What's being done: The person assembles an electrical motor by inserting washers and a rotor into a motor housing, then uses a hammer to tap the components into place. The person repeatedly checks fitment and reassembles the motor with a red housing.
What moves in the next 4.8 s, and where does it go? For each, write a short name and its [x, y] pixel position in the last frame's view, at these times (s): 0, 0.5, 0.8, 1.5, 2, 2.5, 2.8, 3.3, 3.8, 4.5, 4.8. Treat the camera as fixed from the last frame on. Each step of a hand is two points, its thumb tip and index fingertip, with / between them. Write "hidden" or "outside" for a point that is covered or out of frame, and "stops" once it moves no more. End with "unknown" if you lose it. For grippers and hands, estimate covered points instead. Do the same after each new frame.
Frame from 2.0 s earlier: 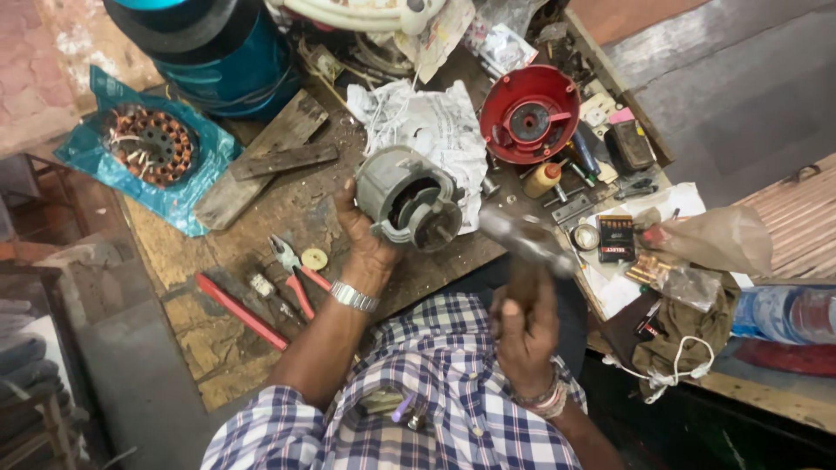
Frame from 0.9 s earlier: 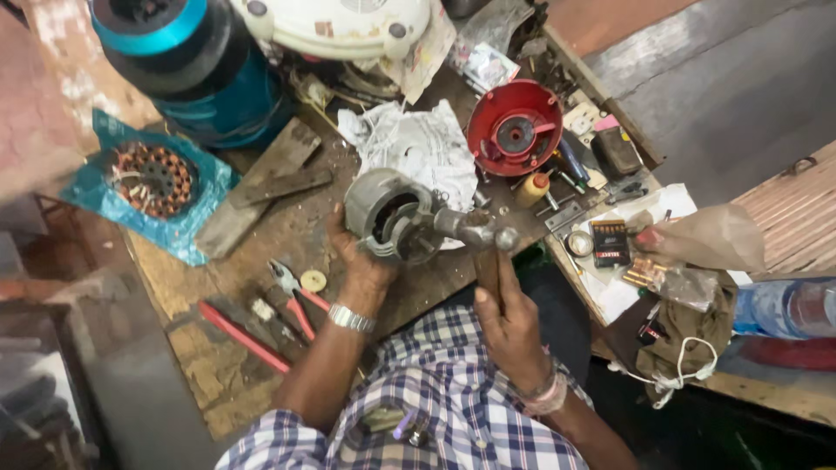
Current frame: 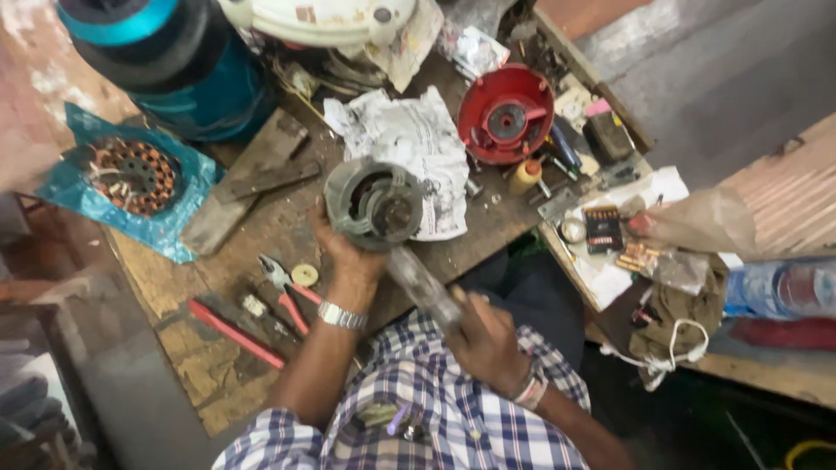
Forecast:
ball-peen hammer with wooden handle: [441, 303] [453, 257] [477, 272] [406, 284] stops
grey metal motor housing: [374, 204] [385, 214] [363, 193] [423, 226] [425, 230] [426, 235] [430, 230] [432, 236] [434, 241] [447, 240] [450, 244]
motor core with rotor, copper windings and white wires: hidden hidden [302, 178] [367, 198] [375, 199] [375, 201] [381, 198] [394, 201] [402, 207] [421, 203] [428, 203]
left hand: [314, 202]/[354, 176] [326, 203]/[359, 179] [299, 185]/[329, 156] [375, 223]/[359, 174] [382, 232]/[361, 174] [381, 238]/[367, 176] [399, 225]/[371, 171] [415, 225]/[381, 171] [425, 235]/[378, 164] [448, 238]/[383, 159] [459, 239]/[382, 163]
right hand: [442, 322]/[452, 283] [460, 303]/[474, 262] [478, 299]/[484, 263] [444, 248]/[456, 200] [446, 248]/[454, 212] [444, 262]/[450, 223] [449, 259]/[451, 221] [462, 250]/[449, 226] [463, 246]/[440, 233] [470, 241]/[443, 225] [478, 243]/[436, 228]

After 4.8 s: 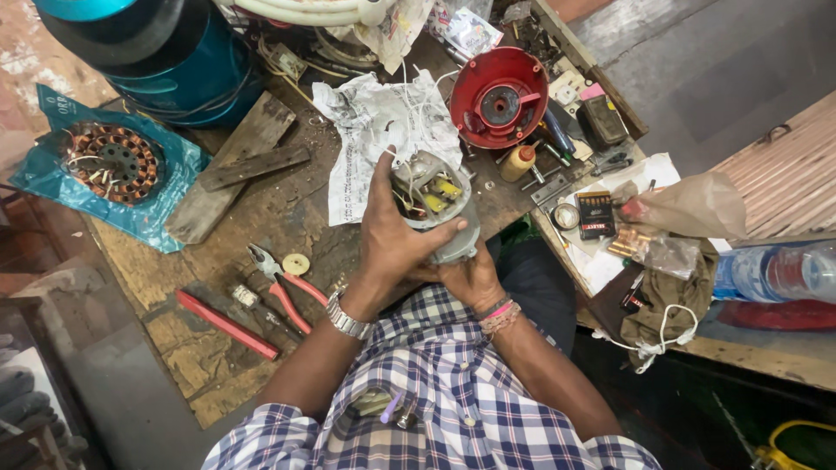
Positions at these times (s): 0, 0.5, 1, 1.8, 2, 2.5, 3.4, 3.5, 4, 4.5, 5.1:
ball-peen hammer with wooden handle: [418, 274] [418, 274] [418, 274] [418, 274] [418, 274] [394, 273] [447, 286] [465, 274] [454, 246] stops
grey metal motor housing: [449, 231] [453, 233] [451, 237] [419, 224] [389, 222] stops
motor core with rotor, copper windings and white wires: [427, 189] [438, 189] [437, 188] [375, 201] [344, 198] [350, 187] [374, 196] [370, 198] [374, 198] [377, 198] [373, 192]
left hand: [460, 226]/[382, 150] [468, 226]/[410, 164] [467, 220]/[407, 168] [415, 226]/[364, 185] [379, 219]/[360, 185] [382, 207]/[338, 172] [397, 238]/[350, 164] [392, 237]/[349, 164] [393, 237]/[355, 163] [393, 237]/[353, 161] [392, 228]/[349, 159]
right hand: [476, 230]/[434, 214] [474, 222]/[428, 219] [459, 225]/[419, 237] [458, 222]/[430, 221] [422, 235]/[411, 221] [421, 275]/[422, 248] [464, 309]/[455, 280] [485, 302]/[479, 269] [471, 286]/[470, 250] [465, 282]/[460, 255] [464, 278]/[464, 250]

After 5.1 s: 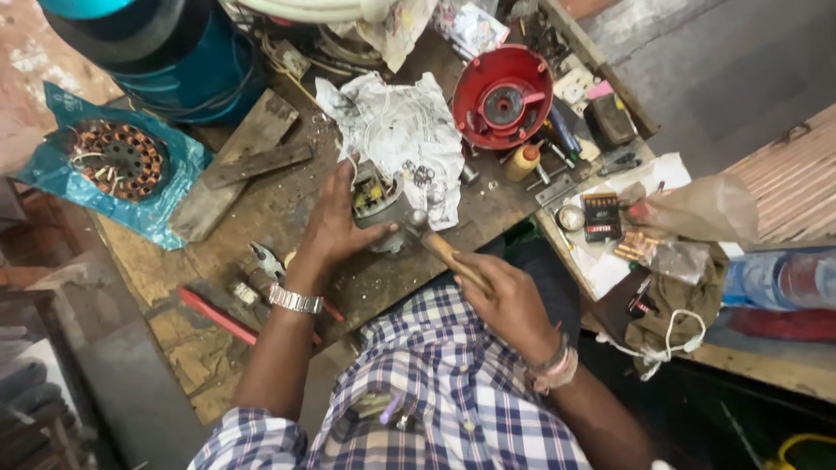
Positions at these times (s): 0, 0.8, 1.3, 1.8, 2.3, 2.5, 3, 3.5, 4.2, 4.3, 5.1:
ball-peen hammer with wooden handle: [445, 251] [438, 202] [407, 154] [391, 96] [403, 143] [434, 175] [407, 272] stops
grey metal motor housing: [384, 217] [362, 191] [359, 192] [359, 193] [360, 189] [360, 186] [372, 182] [375, 190] [356, 181] stops
motor core with rotor, copper windings and white wires: [371, 191] [330, 161] [327, 162] [330, 161] [330, 158] [329, 156] [334, 161] [330, 166] hidden hidden hidden
left hand: [390, 227]/[347, 158] [353, 200]/[309, 143] [362, 224]/[310, 136] [353, 227]/[311, 139] [355, 227]/[314, 141] [355, 221]/[311, 136] [377, 210]/[322, 142] [346, 160]/[330, 136] [328, 140]/[325, 131] stops
right hand: [459, 280]/[460, 251] [458, 237]/[463, 210] [439, 177]/[432, 149] [415, 134]/[405, 109] [420, 160]/[414, 137] [468, 204]/[466, 177] [426, 245]/[433, 218] [388, 220]/[412, 184] [357, 208]/[383, 171] [359, 208]/[385, 172] [369, 206]/[395, 173]

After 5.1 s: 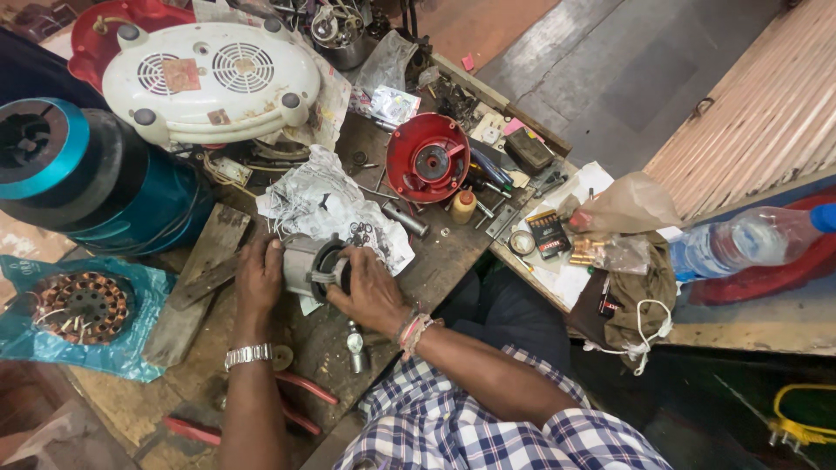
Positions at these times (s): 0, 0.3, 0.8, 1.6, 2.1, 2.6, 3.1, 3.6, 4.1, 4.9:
grey metal motor housing: [315, 266] [317, 268] [320, 269] [322, 272] [319, 270] [320, 270] [325, 274] [333, 272] [403, 281] hidden
motor core with rotor, copper windings and white wires: hidden hidden hidden [273, 256] [270, 255] [273, 258] [278, 261] [287, 265] [310, 267] [307, 269]
right hand: [330, 287]/[346, 249] [331, 290]/[347, 252] [333, 291]/[348, 253] [330, 301]/[351, 250] [337, 295]/[350, 250] [339, 297]/[345, 249] [359, 295]/[339, 264] [353, 284]/[338, 268] [430, 286]/[410, 270] [382, 279]/[384, 259]

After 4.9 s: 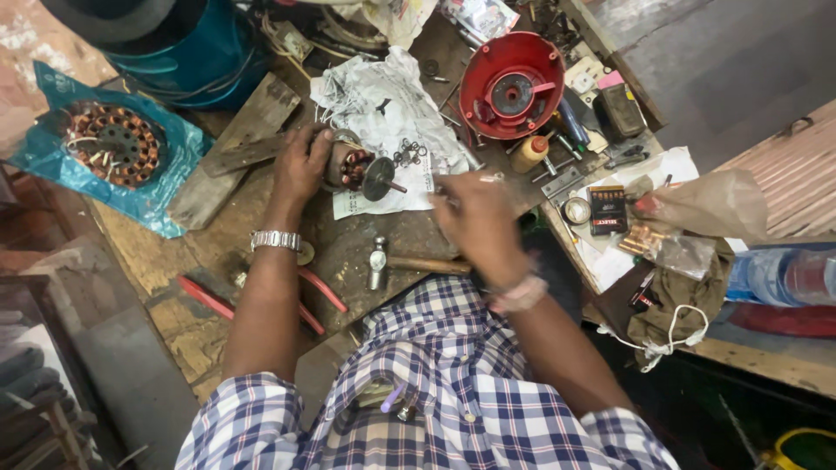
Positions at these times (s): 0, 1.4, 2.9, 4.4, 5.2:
grey metal motor housing: hidden [480, 214] [480, 214] [480, 214] [466, 224]
left hand: [332, 125]/[327, 117] [378, 177]/[324, 125] [373, 178]/[328, 120] [320, 137]/[318, 135] [303, 169]/[344, 155]
right hand: [433, 201]/[440, 182] [386, 190]/[393, 185] [434, 192]/[430, 178] [373, 201]/[396, 149] [461, 231]/[490, 169]

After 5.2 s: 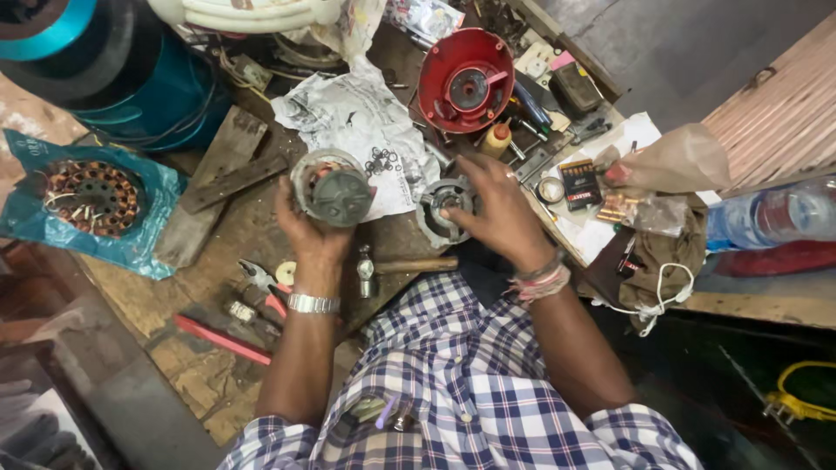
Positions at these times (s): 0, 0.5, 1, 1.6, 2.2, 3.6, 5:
ball-peen hammer with wooden handle: [397, 268] [397, 268] [397, 268] [397, 268] [397, 268] [397, 268] [446, 230]
grey metal motor housing: [447, 211] [453, 211] [425, 209] [392, 193] [384, 198] [387, 195] [339, 178]
motor core with rotor, copper windings and white wires: [330, 187] [314, 180] [348, 168] hidden hidden hidden hidden
left hand: [281, 182]/[318, 163] [257, 175]/[301, 145] [303, 163]/[336, 149] [332, 166]/[367, 153] [329, 168]/[370, 155] [324, 172]/[359, 155] [281, 178]/[314, 154]
right hand: [440, 216]/[457, 152] [448, 232]/[462, 176] [432, 275]/[474, 198] [399, 249]/[412, 180] [395, 258]/[389, 183] [405, 251]/[410, 189] [461, 259]/[457, 220]

